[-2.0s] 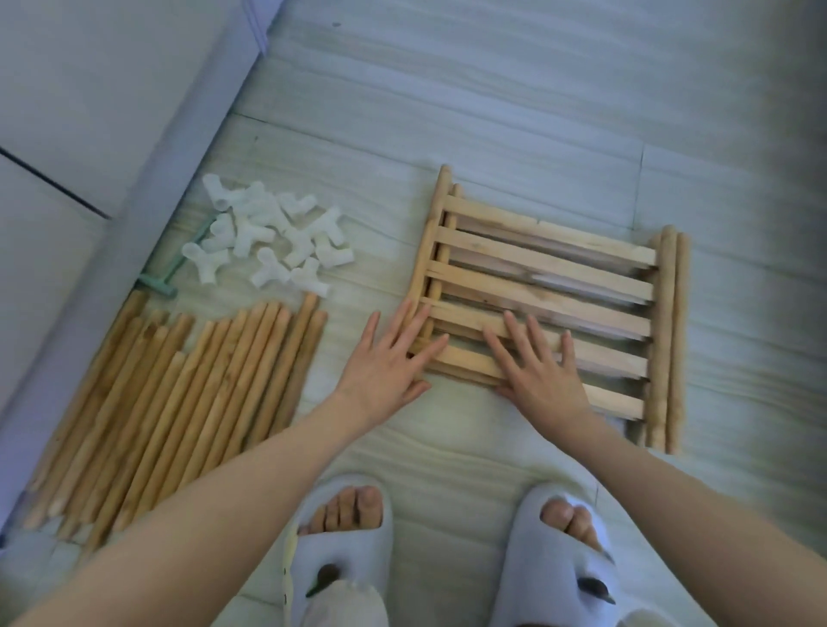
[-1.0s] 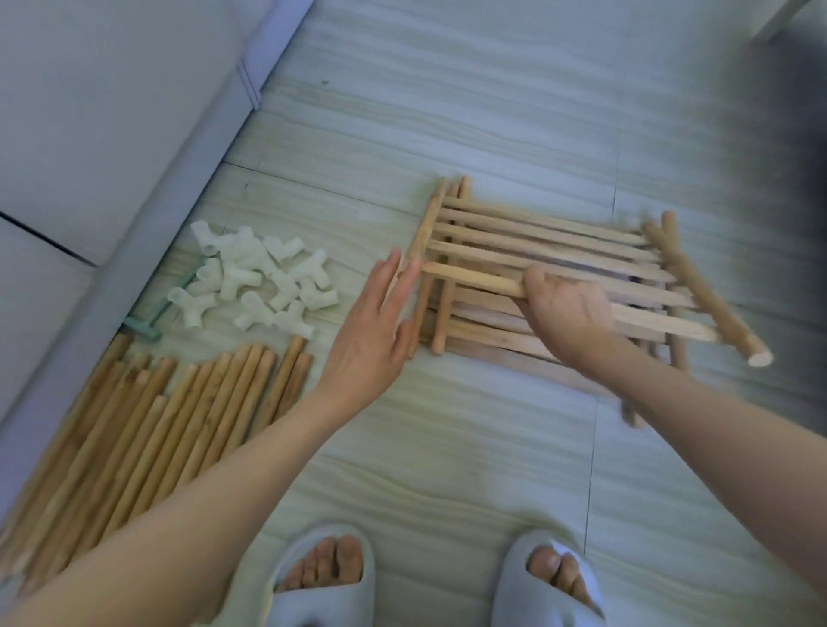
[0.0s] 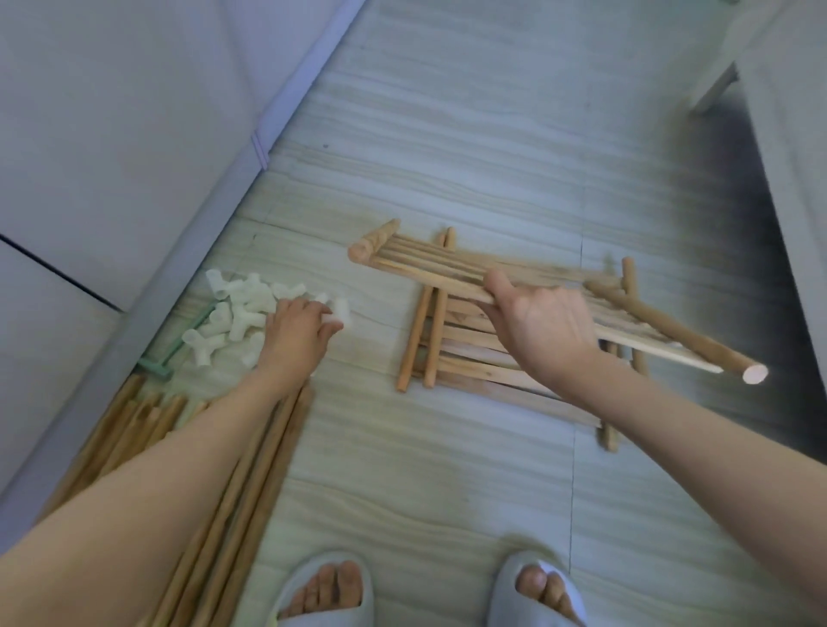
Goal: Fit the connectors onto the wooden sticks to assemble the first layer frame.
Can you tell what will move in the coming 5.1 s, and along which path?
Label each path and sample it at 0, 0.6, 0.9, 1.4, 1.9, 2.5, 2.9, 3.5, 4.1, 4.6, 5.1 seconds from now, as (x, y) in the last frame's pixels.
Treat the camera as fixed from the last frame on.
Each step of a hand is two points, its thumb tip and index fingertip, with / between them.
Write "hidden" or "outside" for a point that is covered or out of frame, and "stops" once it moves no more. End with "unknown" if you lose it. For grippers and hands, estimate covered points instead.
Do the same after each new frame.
slatted wooden shelf panel: (523, 287) (594, 535) (589, 543) (604, 568) (594, 554) (595, 561) (599, 559) (593, 558) (588, 553) (598, 559) (587, 544)
white plastic three-way connector: (336, 312) (365, 379) (349, 377) (397, 418) (401, 419) (374, 405) (389, 418) hidden hidden hidden (401, 394)
left hand: (336, 318)/(325, 306) (343, 352)/(354, 362) (324, 332)/(360, 335) (425, 381)/(424, 372) (424, 359)/(398, 360) (428, 357)/(418, 377) (438, 400)/(410, 412) (435, 428)/(391, 436) (421, 390)/(424, 363) (457, 395)/(443, 297) (411, 400)/(444, 365)
right hand: (483, 305)/(502, 299) (527, 465)/(532, 442) (500, 477)/(514, 465) (496, 504)/(502, 504) (495, 493)/(504, 494) (490, 492)/(522, 512) (489, 491)/(519, 510) (487, 493)/(514, 512) (486, 495)/(504, 502) (488, 491)/(520, 516) (486, 481)/(497, 481)

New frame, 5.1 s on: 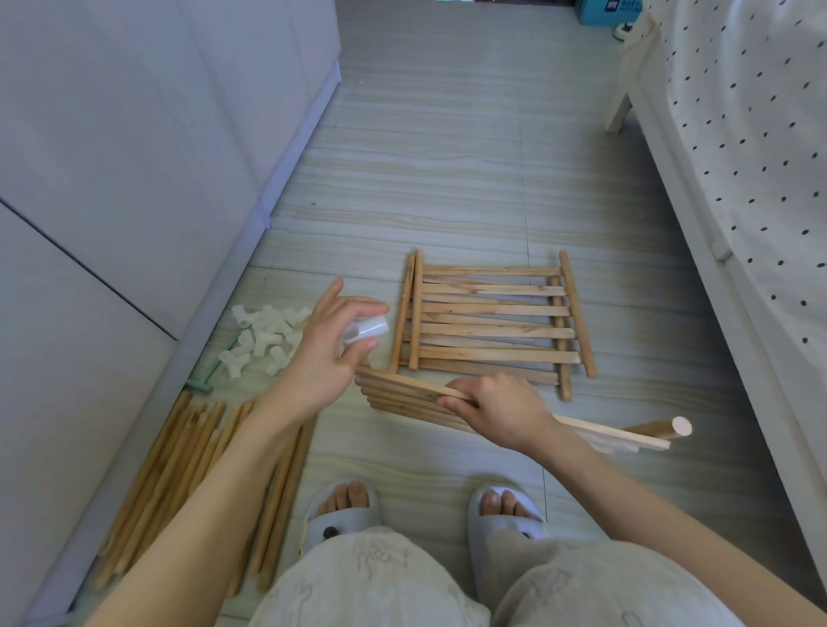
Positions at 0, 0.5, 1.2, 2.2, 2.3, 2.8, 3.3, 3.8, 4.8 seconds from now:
slatted wooden shelf panel: (499, 414) (497, 412) (502, 403) (499, 402) (497, 402) (496, 410) (494, 391) (486, 371) (494, 394)
white plastic three-way connector: (364, 330) (368, 336) (383, 333) (379, 341) (377, 344) (377, 353) (378, 322) (379, 294) (379, 312)
round wooden stick: hidden hidden hidden hidden hidden hidden hidden (296, 418) (368, 348)
left hand: (372, 334)/(388, 309) (369, 300)/(375, 306) (390, 306)/(391, 316) (367, 310)/(363, 323) (367, 310)/(367, 323) (368, 324)/(362, 329) (380, 260)/(392, 295) (306, 434)/(298, 426) (346, 256)/(372, 271)
right hand: (436, 393)/(449, 400) (439, 394)/(448, 393) (445, 383)/(465, 391) (440, 387)/(457, 390) (439, 387)/(460, 395) (439, 394)/(456, 398) (440, 371)/(466, 381) (444, 352)/(459, 360) (433, 354)/(449, 381)

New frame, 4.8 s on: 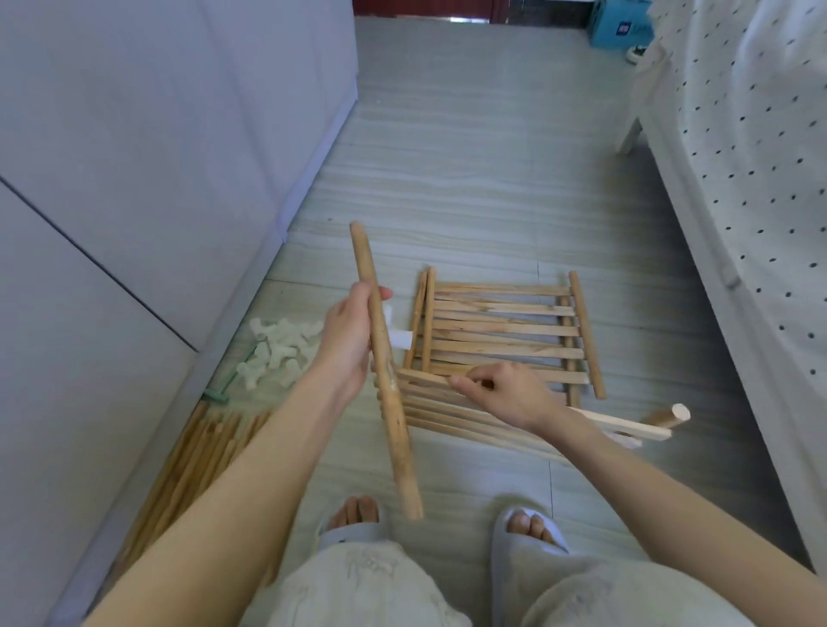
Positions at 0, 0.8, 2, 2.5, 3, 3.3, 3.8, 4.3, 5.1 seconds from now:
slatted wooden shelf panel: (507, 416) (509, 421) (513, 422) (512, 424) (506, 416) (506, 404) (535, 432) (540, 460) (488, 399)
white plastic three-way connector: (397, 334) (393, 342) (391, 351) (392, 354) (377, 357) (398, 383) (497, 384) (655, 409) hidden
round wooden stick: (386, 368) (447, 337) (548, 384) (554, 377) (532, 377) (544, 375) (568, 312) (560, 287) (484, 359)
left hand: (367, 281)/(392, 295) (368, 299)/(394, 314) (368, 310)/(389, 321) (369, 312)/(398, 327) (353, 319)/(379, 333) (373, 342)/(404, 359) (494, 353)/(499, 367) (633, 411)/(656, 383) (381, 341)/(387, 337)
right hand: (448, 376)/(463, 402) (451, 350)/(451, 351) (527, 387)/(522, 369) (516, 375)/(522, 365) (479, 372)/(499, 379) (509, 380)/(507, 374) (555, 313)/(547, 339) (569, 321)/(588, 336) (561, 379)/(569, 376)

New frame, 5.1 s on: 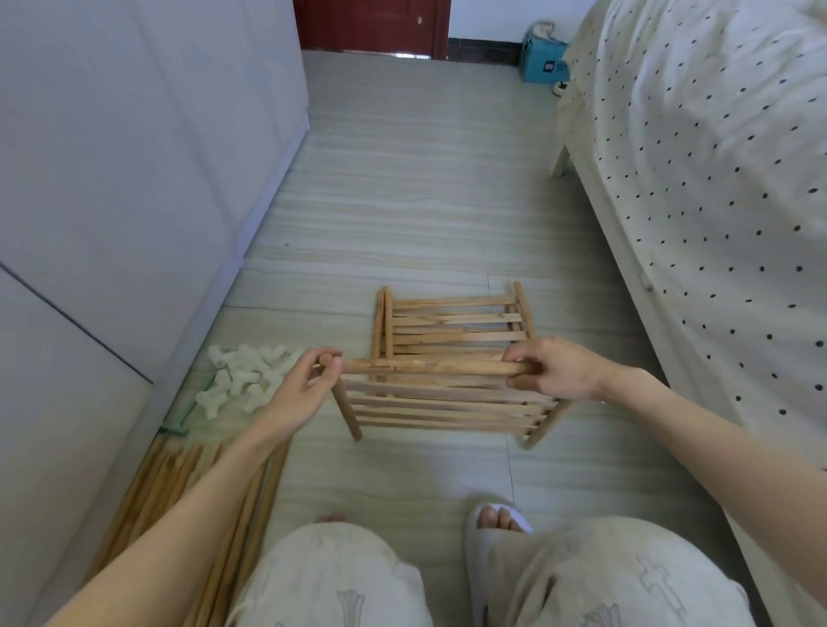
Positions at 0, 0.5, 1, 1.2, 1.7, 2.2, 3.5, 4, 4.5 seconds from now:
round wooden stick: (437, 367) (445, 364) (442, 355) (444, 355) (451, 355) (448, 362) (459, 371) (448, 361) (452, 364)
left hand: (340, 358)/(346, 354) (342, 351)/(352, 366) (341, 353)/(361, 363) (343, 349)/(362, 353) (334, 350)/(360, 353) (330, 354)/(357, 358) (375, 373)/(377, 376) (336, 386)/(338, 364) (325, 392)/(325, 361)
right hand: (504, 380)/(511, 377) (518, 368)/(533, 358) (526, 360)/(540, 346) (525, 358)/(540, 350) (560, 330)/(559, 352) (571, 333)/(565, 339) (571, 328)/(548, 364) (462, 348)/(474, 355) (371, 372)/(386, 360)

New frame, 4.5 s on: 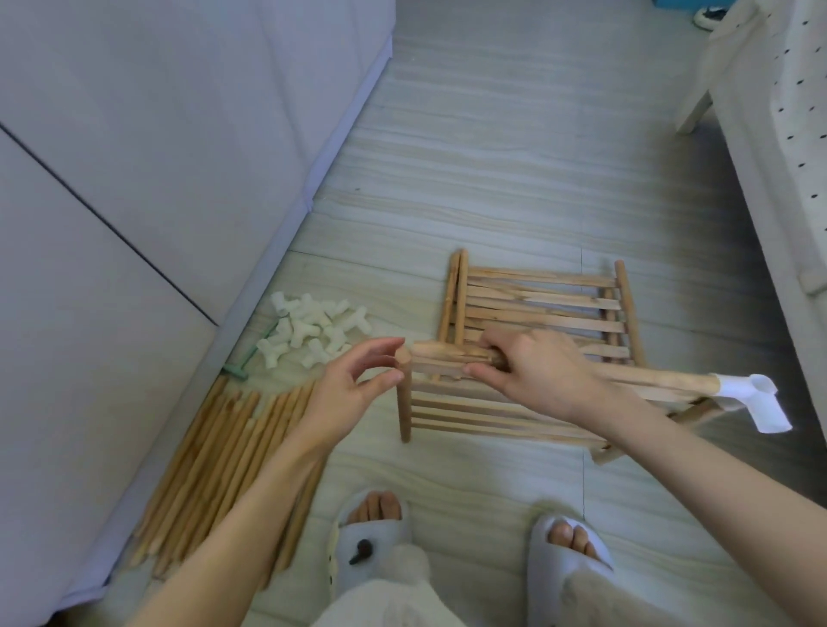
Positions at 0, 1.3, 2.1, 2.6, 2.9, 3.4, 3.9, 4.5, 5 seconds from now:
slatted wooden shelf panel: (523, 407) (531, 433) (539, 456) (542, 461) (546, 460) (544, 468) (541, 455) (576, 486) (584, 476)
white plastic three-way connector: (753, 398) (769, 454) (787, 491) (792, 496) (800, 500) (813, 493) (823, 522) outside outside
round wooden stick: (562, 367) (563, 387) (570, 411) (571, 410) (578, 408) (587, 413) (626, 410) (821, 486) outside
white plastic three-way connector: hidden (361, 362) (376, 352) (385, 366) (385, 372) (401, 374) (439, 337) (701, 342) (730, 332)
left hand: (399, 372)/(403, 339) (368, 382)/(355, 346) (387, 349)/(382, 329) (400, 363)/(390, 344) (391, 372)/(396, 355) (406, 381)/(417, 347) (453, 348)/(448, 275) (681, 376)/(690, 322) (695, 361)/(681, 330)
right hand: (458, 361)/(474, 346) (459, 368)/(481, 367) (465, 388)/(476, 379) (470, 386)/(485, 381) (474, 380)/(489, 372) (480, 388)/(489, 374) (506, 365)/(520, 373) (782, 281)/(662, 365) (777, 299)/(696, 332)

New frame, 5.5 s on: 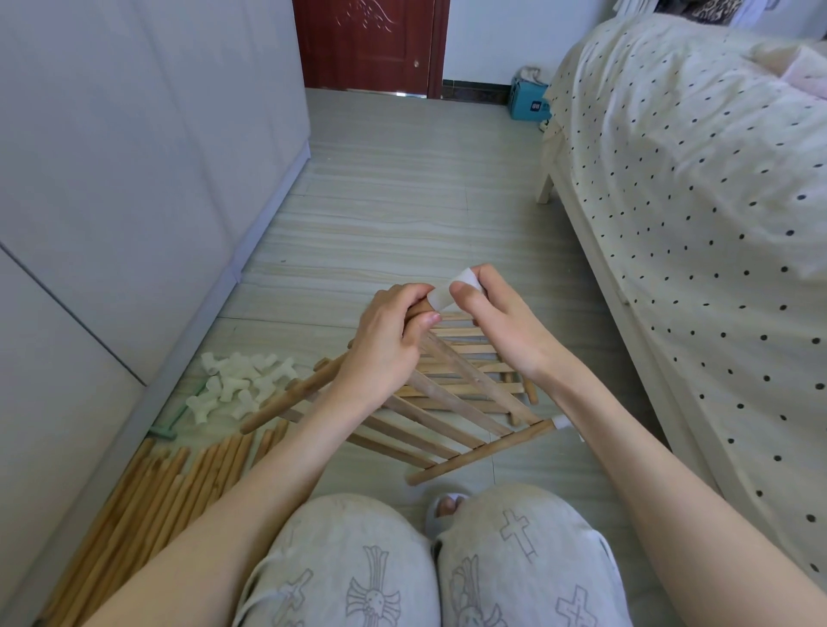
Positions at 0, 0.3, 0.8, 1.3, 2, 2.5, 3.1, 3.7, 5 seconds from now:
slatted wooden shelf panel: (407, 403) (400, 403) (395, 404) (389, 404) (391, 405) (392, 408) (427, 391) (420, 398) (404, 434)
white plastic three-way connector: (563, 423) (553, 412) (546, 413) (533, 396) (533, 398) (533, 398) (598, 348) (568, 396) (566, 414)
round wooden stick: hidden hidden hidden hidden hidden hidden (509, 329) (449, 379) (441, 396)
white plastic three-way connector: (454, 291) (438, 287) (425, 289) (413, 283) (411, 282) (412, 288) (385, 313) (324, 371) (314, 390)
left hand: (433, 307)/(433, 286) (418, 302)/(422, 286) (417, 319)/(411, 278) (396, 313)/(396, 285) (393, 315)/(388, 284) (397, 316)/(393, 293) (373, 339)/(377, 313) (319, 334)/(324, 349) (294, 367)/(300, 372)
right hand: (449, 283)/(457, 300) (437, 279)/(452, 298) (426, 284)/(446, 298) (414, 278)/(431, 292) (409, 275)/(415, 281) (412, 280)/(413, 292) (414, 316)/(396, 301) (340, 371)/(364, 381) (341, 397)/(369, 400)

